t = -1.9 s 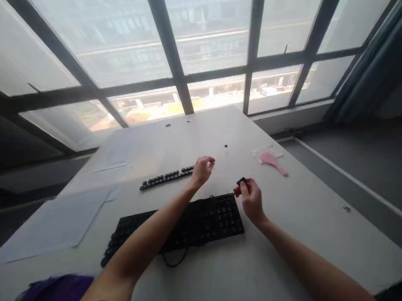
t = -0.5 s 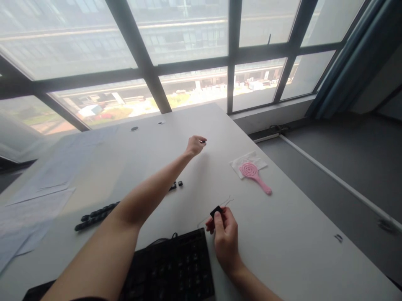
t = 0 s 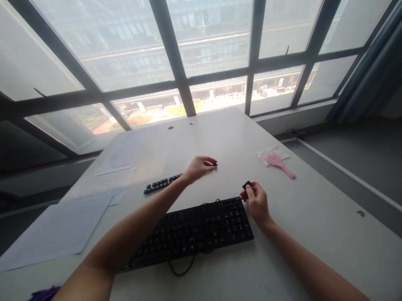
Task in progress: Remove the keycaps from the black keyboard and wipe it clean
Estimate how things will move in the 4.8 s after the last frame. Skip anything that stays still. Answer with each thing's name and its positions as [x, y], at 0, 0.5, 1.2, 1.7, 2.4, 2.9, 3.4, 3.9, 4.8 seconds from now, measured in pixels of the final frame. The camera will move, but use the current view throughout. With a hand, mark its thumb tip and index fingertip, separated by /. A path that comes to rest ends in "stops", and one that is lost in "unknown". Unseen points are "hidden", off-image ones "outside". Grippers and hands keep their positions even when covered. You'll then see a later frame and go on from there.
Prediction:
wire keycap puller with black handle: [247, 186] [247, 186] [245, 185] [245, 186] [245, 186] [245, 185] [246, 188] [238, 198] [233, 203]
left hand: [217, 168]/[218, 164] [217, 168]/[222, 165] [220, 171]/[225, 162] [218, 167]/[221, 159] [215, 168]/[219, 159] [212, 160]/[213, 155] [213, 208]/[218, 206] [219, 210]/[226, 209] [225, 214]/[229, 208]
right hand: [247, 184]/[246, 189] [245, 184]/[245, 189] [244, 183]/[244, 190] [244, 184]/[244, 191] [244, 185]/[244, 191] [245, 184]/[244, 190] [245, 189]/[244, 193] [238, 200]/[237, 206] [236, 204]/[234, 212]

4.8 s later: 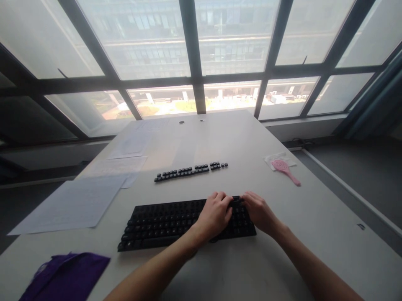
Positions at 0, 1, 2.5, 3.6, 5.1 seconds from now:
wire keycap puller with black handle: [241, 199] [253, 190] [255, 185] [253, 186] [251, 191]
black keycap: hidden [244, 196] [230, 163] stops
left hand: [232, 208]/[235, 203] [243, 202]/[245, 196] [228, 166]/[228, 159] [230, 165]/[232, 160] [248, 207]/[248, 202]
right hand: [244, 200]/[241, 207] [252, 191]/[251, 194] [255, 185]/[253, 189] [254, 186]/[252, 190] [253, 191]/[252, 197]

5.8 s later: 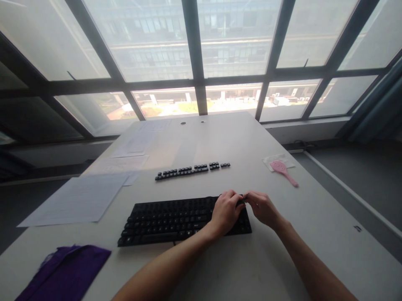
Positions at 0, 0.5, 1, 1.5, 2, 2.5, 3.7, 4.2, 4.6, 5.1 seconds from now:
wire keycap puller with black handle: [245, 197] [247, 196] [249, 193] [248, 196] [251, 192] [251, 190] [256, 184] stops
black keycap: hidden hidden hidden hidden [241, 199] [242, 200] [235, 161] [232, 163] stops
left hand: [244, 206]/[243, 201] [243, 205]/[242, 200] [243, 203]/[243, 199] [242, 204]/[242, 199] [244, 205]/[242, 196] [240, 203]/[242, 198] [234, 164]/[237, 158] [232, 165]/[233, 159] [231, 165]/[233, 159] [213, 160]/[214, 154]
right hand: [247, 198]/[244, 203] [248, 195]/[245, 200] [248, 195]/[246, 198] [247, 196]/[245, 199] [250, 194]/[248, 197] [249, 194]/[249, 193] [255, 186]/[254, 187] stops

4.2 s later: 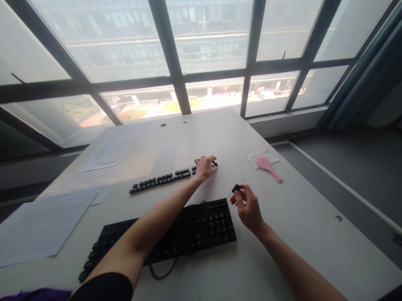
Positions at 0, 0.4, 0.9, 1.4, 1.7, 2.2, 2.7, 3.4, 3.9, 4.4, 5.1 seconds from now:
wire keycap puller with black handle: [237, 189] [236, 189] [238, 189] [212, 211] [208, 214] [143, 219] [131, 226] stops
black keyboard: [165, 235] [165, 235] [165, 235] [168, 239] [171, 239] [179, 239] stops
wide black keycap: hidden hidden hidden hidden hidden hidden hidden hidden [105, 256] [105, 250] [124, 201]
left hand: [216, 167]/[217, 160] [215, 167]/[217, 161] [192, 165]/[194, 158] [85, 247]/[99, 240] [85, 264]/[97, 253] [103, 268]/[105, 267] [101, 267]/[109, 265] [101, 265]/[108, 261] [98, 263]/[101, 262] [106, 255]/[109, 240] [125, 204]/[127, 196]
right hand: [236, 192]/[235, 193] [235, 193]/[235, 193] [237, 191]/[236, 191] [209, 216]/[212, 213] [204, 219]/[208, 216] [138, 224]/[146, 223] [128, 229]/[132, 229] [131, 227]/[130, 229] stops

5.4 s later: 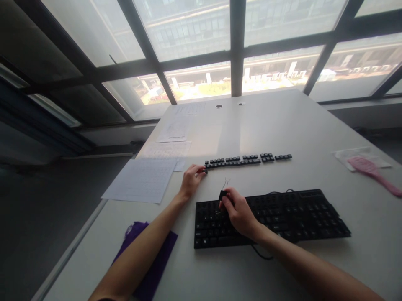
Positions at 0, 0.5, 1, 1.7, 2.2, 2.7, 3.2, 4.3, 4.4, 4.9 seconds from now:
wire keycap puller with black handle: [222, 195] [223, 195] [223, 194] [215, 203] [204, 206] [207, 211] [209, 216] [215, 201] [217, 198] [216, 198]
black keycap: hidden hidden hidden hidden hidden hidden hidden [206, 215] [202, 209] [210, 174]
left hand: [204, 173]/[206, 170] [204, 172]/[204, 167] [205, 173]/[204, 167] [199, 193]/[205, 192] [198, 219]/[204, 217] [198, 222]/[205, 220] [208, 224]/[210, 218] [204, 221]/[207, 218] [202, 210]/[203, 206] [214, 178]/[214, 176]
right hand: [223, 198]/[221, 199] [222, 198]/[221, 199] [224, 195]/[222, 198] [216, 208]/[214, 210] [207, 210]/[208, 216] [204, 221]/[202, 226] [209, 217]/[205, 223] [212, 206]/[213, 209] stops

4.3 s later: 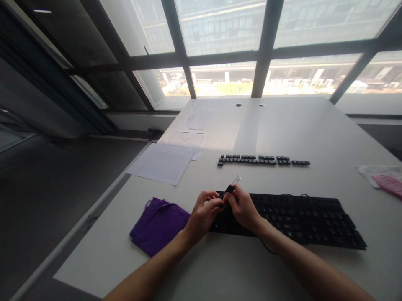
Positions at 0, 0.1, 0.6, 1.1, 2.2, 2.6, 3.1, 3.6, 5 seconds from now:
wire keycap puller with black handle: [230, 190] [232, 188] [232, 187] [230, 188] [224, 197] [227, 209] [230, 205] [234, 198] [235, 188]
black keycap: [221, 201] [219, 195] [225, 167] stops
left hand: [219, 205]/[222, 204] [218, 195]/[219, 193] [228, 171]/[228, 169] [226, 167]/[226, 164] [217, 204]/[224, 206] [224, 214]/[228, 209] [228, 208]/[228, 208] [226, 206]/[227, 202] [231, 169]/[232, 167]
right hand: [227, 194]/[227, 197] [229, 191]/[229, 195] [228, 192]/[228, 195] [228, 194]/[228, 197] [226, 202]/[229, 208] [230, 207]/[228, 215] [231, 203]/[228, 209] [232, 199]/[230, 204] [234, 195]/[233, 198]

